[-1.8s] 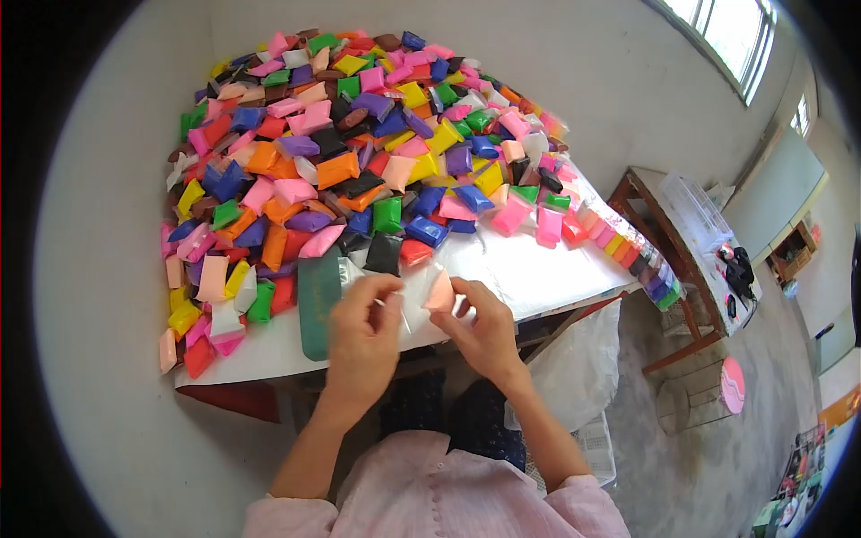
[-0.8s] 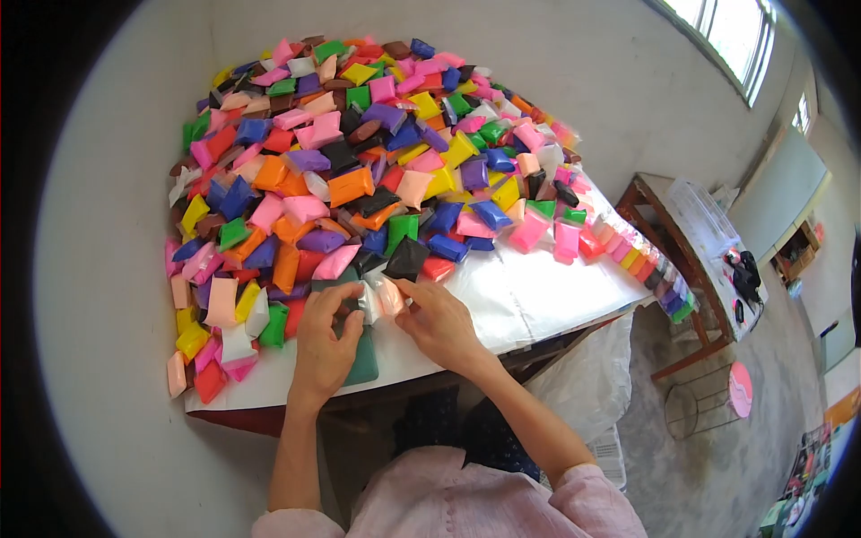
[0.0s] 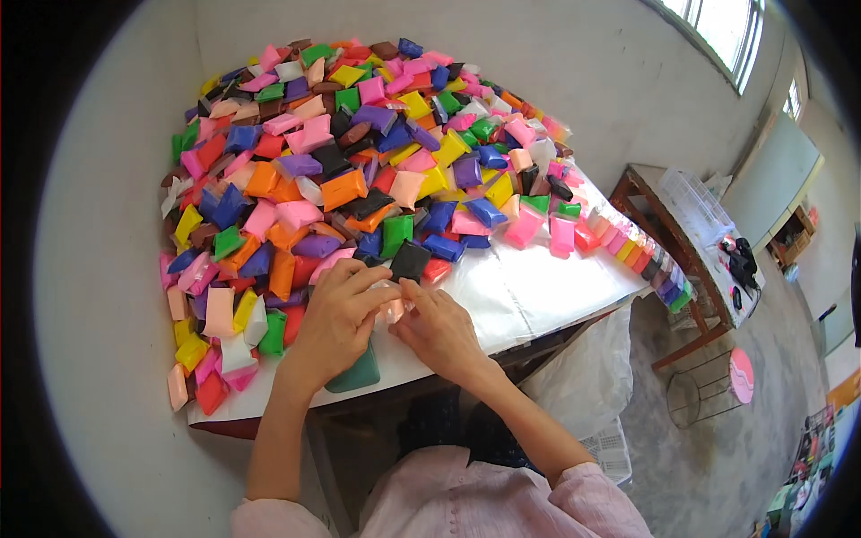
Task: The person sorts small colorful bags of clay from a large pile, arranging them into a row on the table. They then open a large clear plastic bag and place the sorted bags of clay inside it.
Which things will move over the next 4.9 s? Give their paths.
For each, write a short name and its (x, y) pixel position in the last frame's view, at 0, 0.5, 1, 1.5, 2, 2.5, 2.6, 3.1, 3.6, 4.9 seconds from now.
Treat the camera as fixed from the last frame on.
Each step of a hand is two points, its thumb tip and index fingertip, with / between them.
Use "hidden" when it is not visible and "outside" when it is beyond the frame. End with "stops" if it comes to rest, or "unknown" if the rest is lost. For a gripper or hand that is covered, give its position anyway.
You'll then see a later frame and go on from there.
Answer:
peach clay bag: (390, 309) (394, 306) (404, 301) (408, 306) (388, 299) stops
pink clay bag: (523, 227) (523, 227) (523, 227) (523, 227) (523, 227) (523, 227) (523, 227) (523, 227) (523, 227) (489, 303)
left hand: (374, 312)/(393, 291) (384, 297)/(389, 289) (385, 290)/(393, 278) (390, 290)/(392, 280) (345, 291)/(347, 260) (339, 303)/(346, 281) (336, 304)/(343, 280) (310, 337)/(312, 313) (446, 350)/(456, 336) (459, 332)/(455, 302)
right hand: (397, 325)/(403, 281) (411, 326)/(423, 307) (424, 320)/(426, 323) (426, 324)/(431, 324) (396, 324)/(402, 290) (399, 323)/(394, 288) (398, 323)/(395, 285) (417, 332)/(414, 299) (443, 287)/(432, 270) (516, 294)/(502, 281)

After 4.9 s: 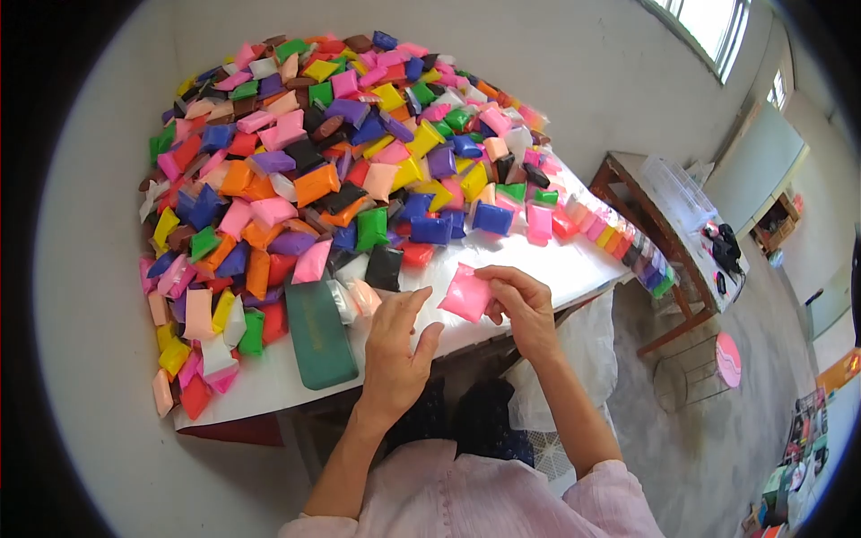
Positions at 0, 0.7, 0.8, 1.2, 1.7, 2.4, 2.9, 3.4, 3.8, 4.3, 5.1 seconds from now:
pink clay bag: (465, 293) (454, 323) (455, 324) (454, 322) (455, 324) (469, 351) (467, 378) (456, 389) (456, 391) (457, 399) (461, 405)
left hand: (435, 323)/(430, 293) (432, 342)/(427, 337) (433, 343)/(428, 337) (434, 344)/(430, 340) (433, 346)/(431, 346) (437, 365)/(442, 358) (451, 386)/(444, 357) (444, 386)/(451, 393) (453, 392)/(454, 394) (453, 400)/(452, 401) (455, 404)/(454, 400)
right hand: (492, 284)/(478, 270) (488, 298)/(491, 295) (490, 321)/(495, 321) (464, 350)/(473, 351) (462, 352)/(471, 359) (488, 328)/(483, 330) (484, 348)/(479, 359) (478, 390)/(462, 374) (466, 386)/(464, 380) (478, 386)/(461, 392) (480, 393)/(471, 391)

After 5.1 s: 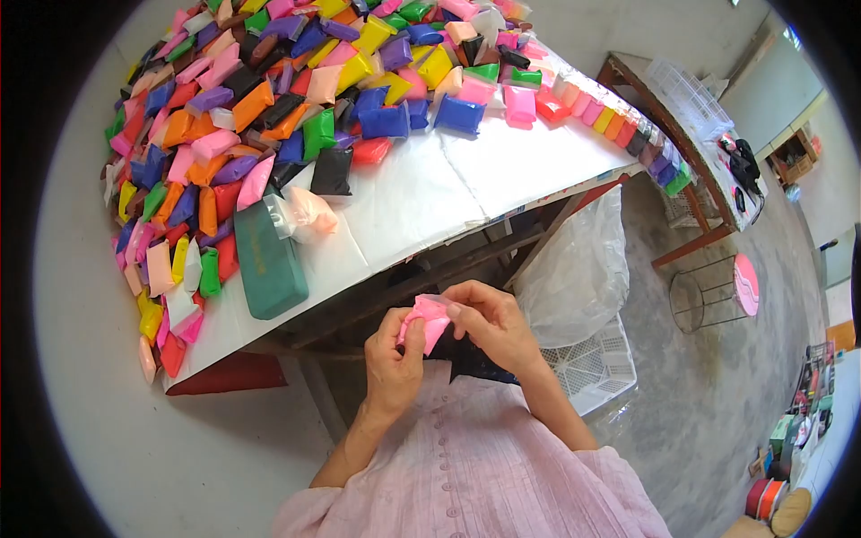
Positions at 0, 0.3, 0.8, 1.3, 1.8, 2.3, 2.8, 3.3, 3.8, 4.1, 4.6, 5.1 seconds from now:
pink clay bag: (428, 321) (432, 326) (432, 330) (138, 395) (153, 341) (150, 320) (147, 300) (155, 325) (142, 350) hidden hidden hidden
peach clay bag: (147, 359) (147, 359) (147, 359) (147, 359) (137, 343) (128, 321) (130, 312) (137, 316) (142, 327) (153, 345) stops
left hand: (421, 320)/(422, 316) (429, 327)/(428, 322) (423, 343)/(419, 335) (139, 408)/(141, 398) (150, 346)/(144, 350) (145, 310)/(117, 320) (145, 310)/(139, 310) (148, 336)/(141, 322) (140, 364)/(130, 361) (155, 362)/(142, 362) (163, 346)/(154, 349) (174, 346)/(146, 340)
right hand: (451, 305)/(442, 304) (438, 292)/(442, 310) (430, 286)/(439, 320) (426, 301)/(432, 327) (418, 332)/(426, 353) (408, 353)/(419, 369) (389, 376)/(405, 382) (407, 369)/(419, 375) (410, 367)/(422, 377) (410, 371)/(422, 376) (412, 378)/(424, 378) (420, 331)/(427, 338)

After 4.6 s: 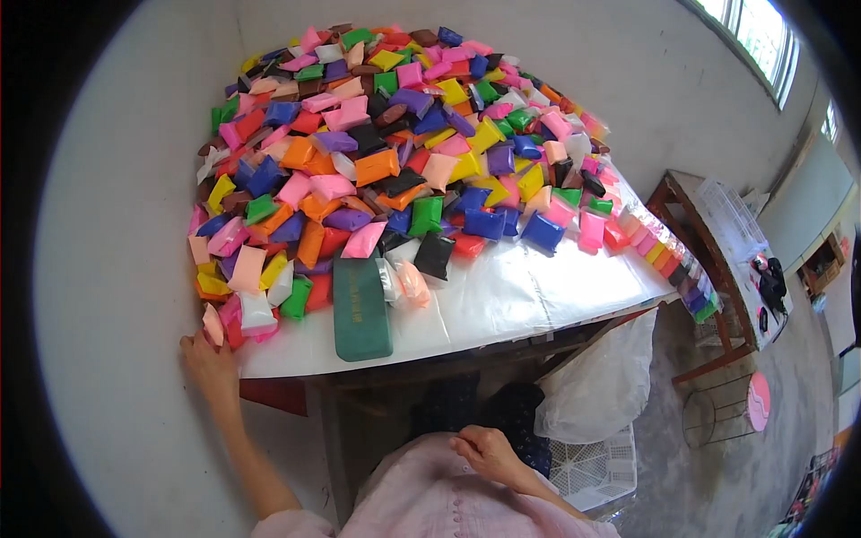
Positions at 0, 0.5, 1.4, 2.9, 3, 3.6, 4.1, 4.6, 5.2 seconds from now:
pink clay bag: (560, 213) (560, 213) (560, 213) (560, 213) (560, 213) (557, 253) (504, 321) stops
peach clay bag: (213, 324) (213, 330) (217, 290) hidden hidden hidden hidden hidden hidden
left hand: (217, 338)/(205, 336) (237, 345)/(206, 326) (221, 309)/(214, 296) (478, 328)/(486, 312) (479, 328)/(487, 312) (485, 318)/(483, 289) (488, 337)/(481, 335) (489, 345)/(485, 341) (487, 345)/(480, 350)
right hand: (452, 442)/(460, 445) (478, 405)/(480, 412) (463, 414)/(467, 419) (585, 204)/(588, 208) (575, 204)/(583, 212) (574, 240)/(571, 240) (539, 301)/(545, 295) (508, 351)/(519, 354) (511, 356)/(519, 356)

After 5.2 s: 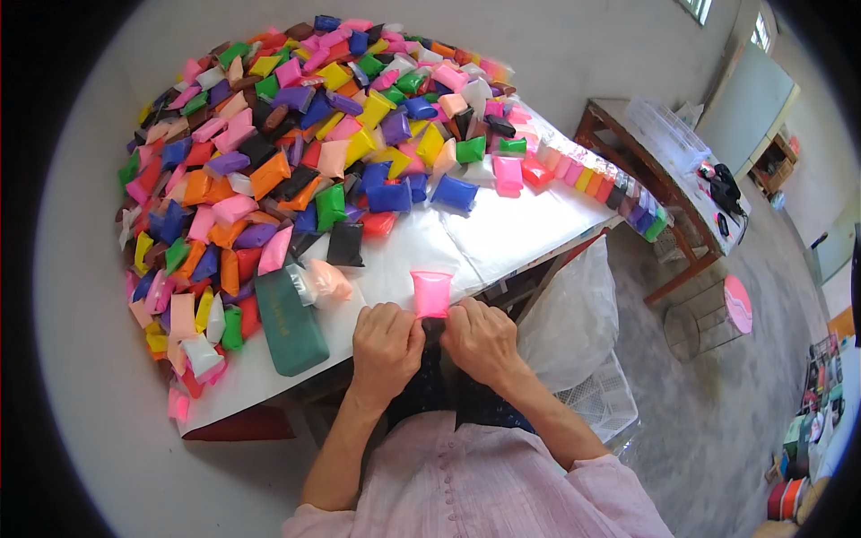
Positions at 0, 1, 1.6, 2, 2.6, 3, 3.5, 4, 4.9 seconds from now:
pink clay bag: (430, 295) (436, 341) (414, 290) (349, 265) (342, 261) (344, 264) stops
pink clay bag: (507, 175) (507, 175) (507, 175) (507, 175) (507, 175) (507, 175) (507, 175) (507, 175) (427, 272)
left hand: (418, 322)/(411, 330) (432, 346)/(435, 309) (309, 308)/(304, 273) (283, 268)/(287, 247) (304, 250)/(312, 234) (291, 258)/(299, 240) (372, 342)/(379, 317) (399, 330)/(405, 306) (408, 314)/(406, 295)
right hand: (450, 325)/(456, 324) (446, 347)/(463, 324) (412, 306)/(424, 281) (353, 281)/(362, 257) (359, 286)/(357, 259) (362, 284)/(357, 260) (363, 294)/(362, 254) (467, 229)/(474, 206) (438, 308)/(454, 267)

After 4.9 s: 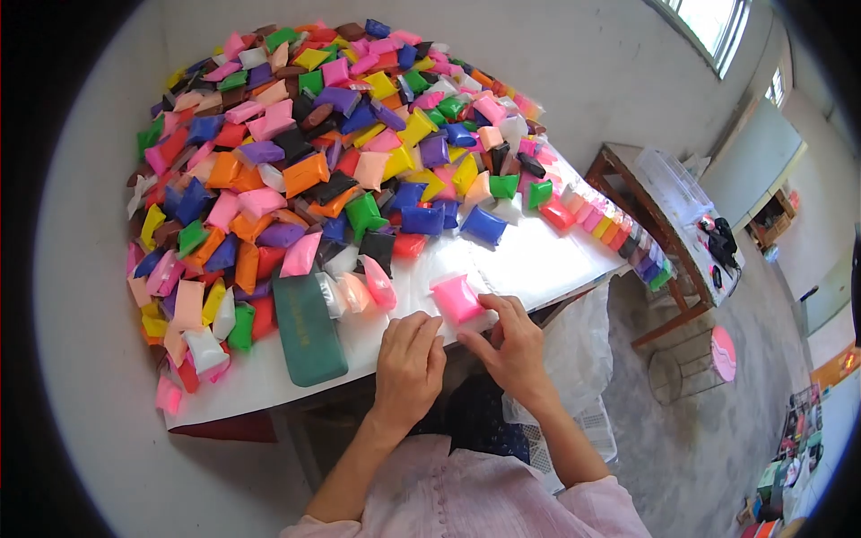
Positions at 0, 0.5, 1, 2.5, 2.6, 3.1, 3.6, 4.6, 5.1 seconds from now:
pink clay bag: (457, 300) (454, 286) (460, 203) stops
magenta clay bag: hidden hidden hidden (455, 293) (454, 309) (460, 313) (462, 311) (480, 333) (399, 277)
left hand: (436, 339)/(438, 321) (443, 331)/(441, 314) (444, 333)/(442, 321) (451, 332)/(437, 304) (449, 340)/(436, 313) (448, 339)/(443, 329) (453, 338)/(449, 332) (459, 360)/(450, 356) (370, 265)/(384, 243)
right hand: (464, 336)/(484, 299) (453, 310)/(465, 279) (455, 222)/(470, 203) (456, 312)/(478, 291) (462, 328)/(476, 308) (470, 339)/(479, 321) (479, 336)/(485, 331) (496, 343)/(477, 309) (406, 296)/(400, 258)

